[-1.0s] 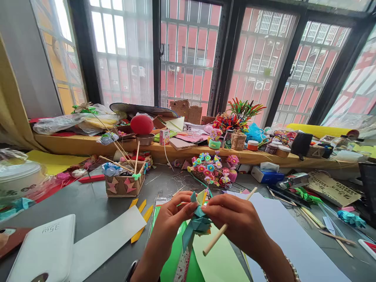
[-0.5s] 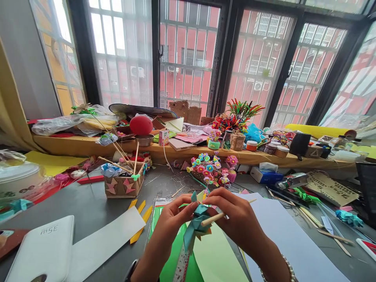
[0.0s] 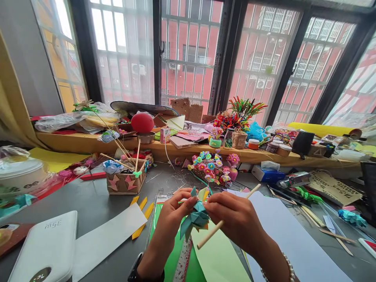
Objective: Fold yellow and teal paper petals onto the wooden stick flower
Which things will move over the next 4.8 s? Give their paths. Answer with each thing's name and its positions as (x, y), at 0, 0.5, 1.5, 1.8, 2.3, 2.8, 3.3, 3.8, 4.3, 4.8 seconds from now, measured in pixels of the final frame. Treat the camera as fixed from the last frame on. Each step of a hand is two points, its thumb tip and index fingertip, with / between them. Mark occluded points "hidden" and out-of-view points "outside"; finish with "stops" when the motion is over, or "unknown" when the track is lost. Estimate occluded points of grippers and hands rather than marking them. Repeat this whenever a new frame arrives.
teal and yellow origami flower: (199, 212) (200, 214) (202, 202) (202, 203) (203, 195) (205, 195) (203, 194) (199, 206) (195, 197) (200, 204)
wooden dowel stick: (229, 216) (230, 221) (228, 197) (226, 196) (227, 191) (231, 191) (230, 191) (230, 202) (238, 179) (231, 189)
left hand: (198, 197)/(197, 203) (200, 198)/(200, 204) (199, 201)/(198, 201) (197, 200)/(195, 205) (197, 202)/(200, 206) (194, 207)/(201, 213) (194, 201)/(198, 205) (191, 192)/(194, 193) (193, 200)/(194, 185) (196, 202)/(198, 182)
right hand: (208, 208)/(204, 212) (211, 209)/(206, 213) (208, 202)/(214, 210) (207, 205)/(213, 213) (208, 197)/(211, 198) (213, 194)/(213, 199) (212, 194)/(213, 198) (205, 216)/(203, 194) (232, 184)/(219, 181) (217, 199)/(210, 186)

